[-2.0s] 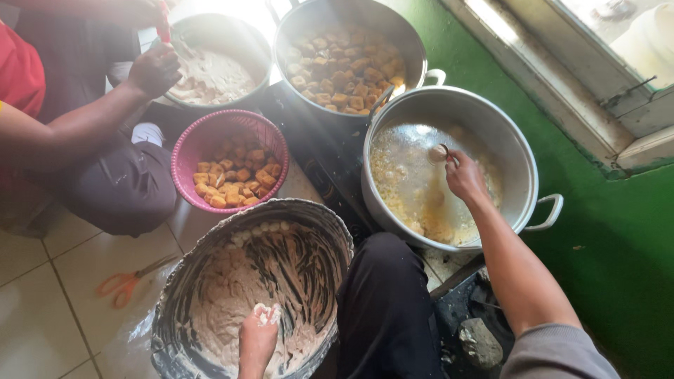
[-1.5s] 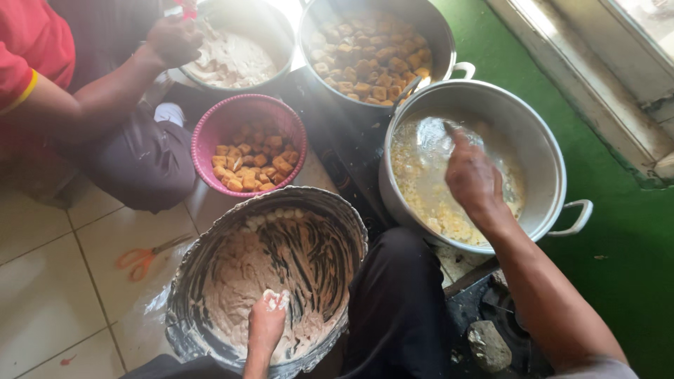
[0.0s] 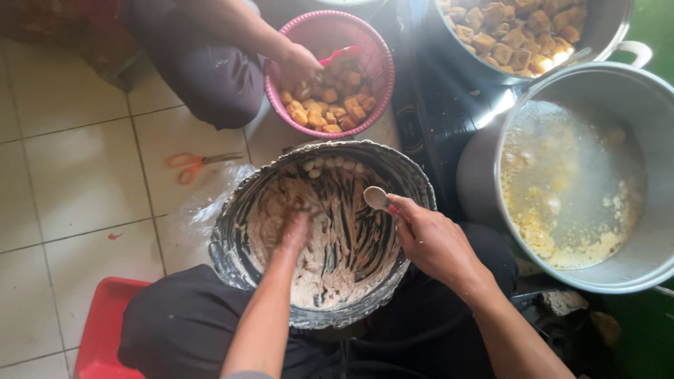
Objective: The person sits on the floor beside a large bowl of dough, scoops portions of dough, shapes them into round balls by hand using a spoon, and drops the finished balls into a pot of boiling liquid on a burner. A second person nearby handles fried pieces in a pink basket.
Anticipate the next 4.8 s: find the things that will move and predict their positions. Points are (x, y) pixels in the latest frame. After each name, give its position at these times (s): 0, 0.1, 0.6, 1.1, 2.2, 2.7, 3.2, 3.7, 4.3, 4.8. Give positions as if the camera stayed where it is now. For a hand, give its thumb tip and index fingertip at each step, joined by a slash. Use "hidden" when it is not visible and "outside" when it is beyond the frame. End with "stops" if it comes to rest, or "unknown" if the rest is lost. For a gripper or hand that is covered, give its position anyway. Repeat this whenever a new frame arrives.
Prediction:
small metal spoon with red handle: (384, 203) (370, 212) (360, 238) (357, 238) (355, 242) (353, 244) (348, 246) (353, 259) (606, 199) (626, 176)
pale dough ball: hidden hidden (335, 246) (342, 236) (325, 249) (328, 247) (335, 247) (340, 250) (596, 186) hidden
left hand: (312, 206)/(323, 200) (321, 235)/(337, 234) (354, 251)/(351, 237) (358, 242)/(350, 227) (339, 250)/(339, 242) (352, 253)/(339, 236) (350, 247)/(341, 242) (352, 252)/(348, 239) (327, 246)/(315, 251) (328, 217)/(326, 213)
right hand: (398, 222)/(392, 198) (384, 229)/(376, 205) (372, 261)/(368, 236) (369, 268)/(367, 235) (364, 268)/(362, 241) (363, 272)/(360, 241) (357, 271)/(356, 244) (351, 270)/(344, 253) (599, 196)/(598, 191) (622, 184)/(628, 169)

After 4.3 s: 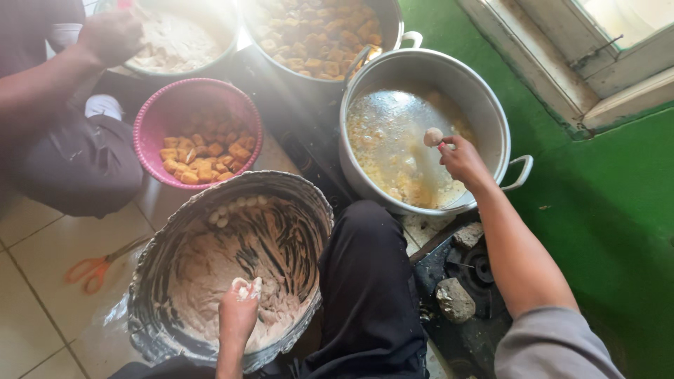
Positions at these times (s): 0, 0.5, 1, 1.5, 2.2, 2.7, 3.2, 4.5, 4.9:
small metal spoon with red handle: (443, 143) (442, 122) (404, 149) (273, 242) (269, 265) (282, 276) (420, 119) (254, 268) (269, 263)
pale dough ball: hidden hidden hidden hidden (260, 272) (265, 272) (410, 114) hidden hidden
left hand: (259, 282)/(250, 292) (248, 255)/(246, 253) (239, 243)/(243, 238) (297, 311)/(296, 306) (275, 268)/(265, 264) (284, 270)/(279, 263) (260, 277)/(254, 289) (286, 319)/(282, 312) (270, 273)/(259, 265)
right hand: (436, 143)/(438, 141) (441, 128)/(441, 117) (411, 165)/(411, 146) (291, 256)/(277, 235) (290, 286)/(274, 259) (286, 273)/(275, 267) (415, 117)/(412, 114) (279, 285)/(256, 260) (294, 284)/(273, 258)

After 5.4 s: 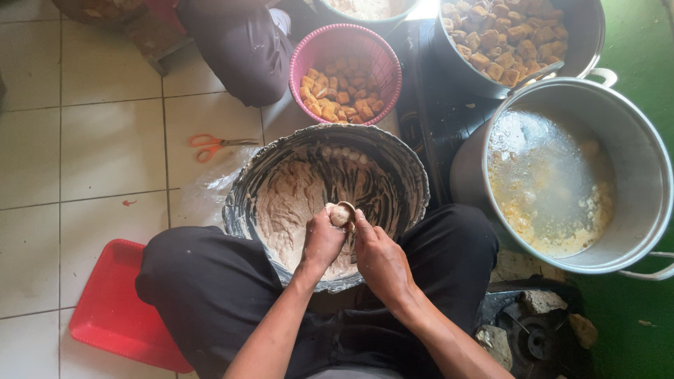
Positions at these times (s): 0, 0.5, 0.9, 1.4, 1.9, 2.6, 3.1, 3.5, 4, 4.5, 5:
small metal spoon with red handle: (351, 213) (362, 224) (548, 176) (597, 164) (575, 179) (371, 207) (359, 215) (361, 216) (352, 214) (366, 228) (576, 157)
pale dough ball: (339, 215) (349, 213) (544, 163) hidden hidden hidden hidden hidden hidden hidden hidden
pale dough ball: hidden hidden hidden hidden hidden hidden hidden (332, 228) (339, 218) (353, 217) (571, 144)
left hand: (349, 220)/(342, 215) (356, 222)/(354, 215) (325, 216)/(319, 219) (329, 205)/(324, 204) (331, 163)/(333, 154) (320, 272)/(316, 261) (317, 259)/(316, 257) (347, 232)/(339, 217) (351, 221)/(344, 217) (361, 231)/(359, 222) (336, 223)/(323, 230)
right hand: (358, 236)/(357, 210) (367, 228)/(358, 214) (553, 178)/(545, 169) (591, 170)/(597, 159) (572, 199)/(584, 176) (381, 229)/(377, 199) (369, 236)/(365, 206) (369, 243)/(370, 214) (360, 239)/(359, 210) (374, 227)/(362, 216) (574, 149)/(577, 141)

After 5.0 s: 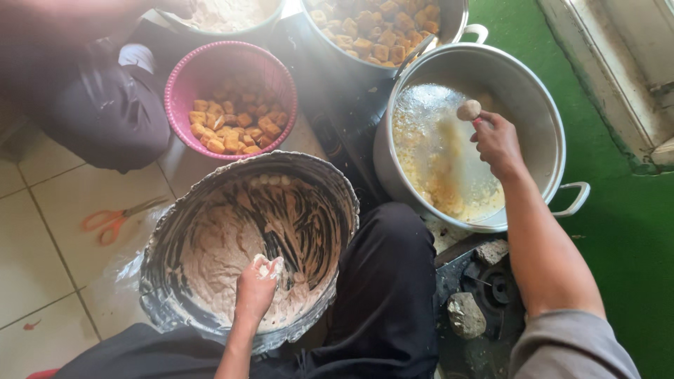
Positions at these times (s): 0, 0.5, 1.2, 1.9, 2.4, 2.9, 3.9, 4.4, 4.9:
small metal spoon with red handle: (476, 120) (482, 89) (307, 221) (286, 252) (292, 256) (372, 200) (458, 103) (430, 135) (305, 229)
pale dough ball: hidden hidden hidden (277, 256) (284, 257) (358, 187) hidden hidden hidden
left hand: (279, 260)/(269, 271) (262, 186)/(253, 172) (276, 297)/(277, 296) (294, 255)/(284, 249) (297, 256)/(292, 249) (290, 257)/(283, 265) (263, 188)/(263, 172) (303, 279)/(307, 284) (275, 309)/(272, 304)
right hand: (472, 114)/(473, 104) (481, 116)/(487, 85) (324, 244)/(312, 213) (306, 279)/(292, 248) (304, 275)/(299, 252) (385, 204)/(372, 199) (462, 118)/(464, 99) (430, 154)/(429, 129) (318, 247)/(314, 222)

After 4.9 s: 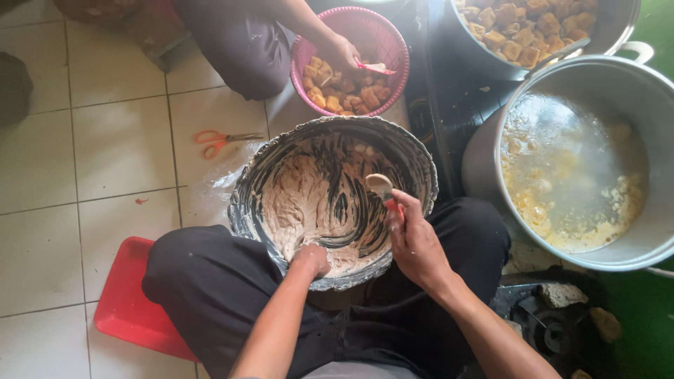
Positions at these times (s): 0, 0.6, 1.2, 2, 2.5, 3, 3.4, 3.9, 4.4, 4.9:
small metal spoon with red handle: (386, 195) (358, 224) (360, 209) (379, 223) (625, 177) (652, 146) (611, 185) (400, 194) (361, 211) (358, 216)
pale dough ball: hidden hidden (346, 212) (366, 211) (620, 164) hidden hidden hidden hidden hidden
left hand: (324, 262)/(321, 258) (325, 260)/(317, 256) (361, 217)/(354, 203) (370, 224)/(370, 214) (339, 219)/(330, 226) (362, 174)/(353, 160) (365, 167)/(367, 165) (322, 257)/(318, 253) (357, 225)/(348, 211) (359, 221)/(353, 213)
right hand: (393, 214)/(397, 192) (367, 244)/(365, 220) (369, 237)/(367, 206) (389, 225)/(377, 215) (623, 171)/(627, 165) (643, 165)/(670, 139) (604, 205)/(628, 179) (410, 218)/(408, 185) (371, 240)/(366, 208) (365, 240)/(365, 212)

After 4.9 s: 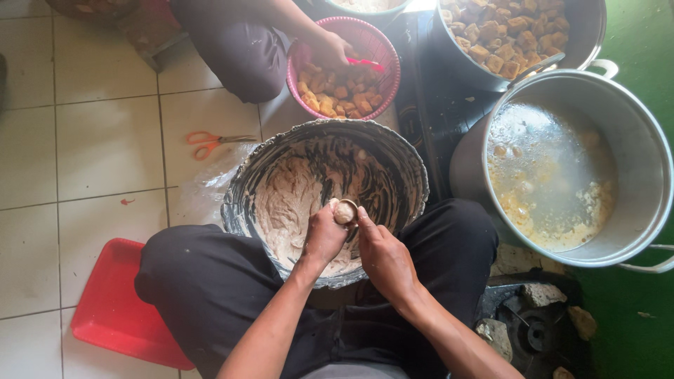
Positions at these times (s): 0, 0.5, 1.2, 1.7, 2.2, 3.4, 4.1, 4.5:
small metal spoon with red handle: (354, 212) (421, 204) (593, 167) (595, 171) (480, 176) (357, 209) (367, 221) (499, 183)
pale dough ball: (343, 213) (411, 189) hidden hidden hidden hidden hidden hidden
pale dough ball: hidden hidden hidden hidden hidden (343, 213) (357, 211) (489, 167)
left hand: (354, 218)/(347, 211) (360, 219)/(352, 221) (346, 197)/(342, 192) (370, 163)/(373, 159) (319, 221)/(319, 226) (355, 218)/(351, 213) (366, 221)/(362, 212) (341, 216)/(335, 219)
right hand: (361, 236)/(361, 208) (434, 209)/(418, 198) (589, 179)/(601, 158) (589, 191)/(607, 165) (484, 199)/(489, 171) (366, 239)/(365, 208) (373, 229)/(366, 211) (509, 193)/(494, 181)

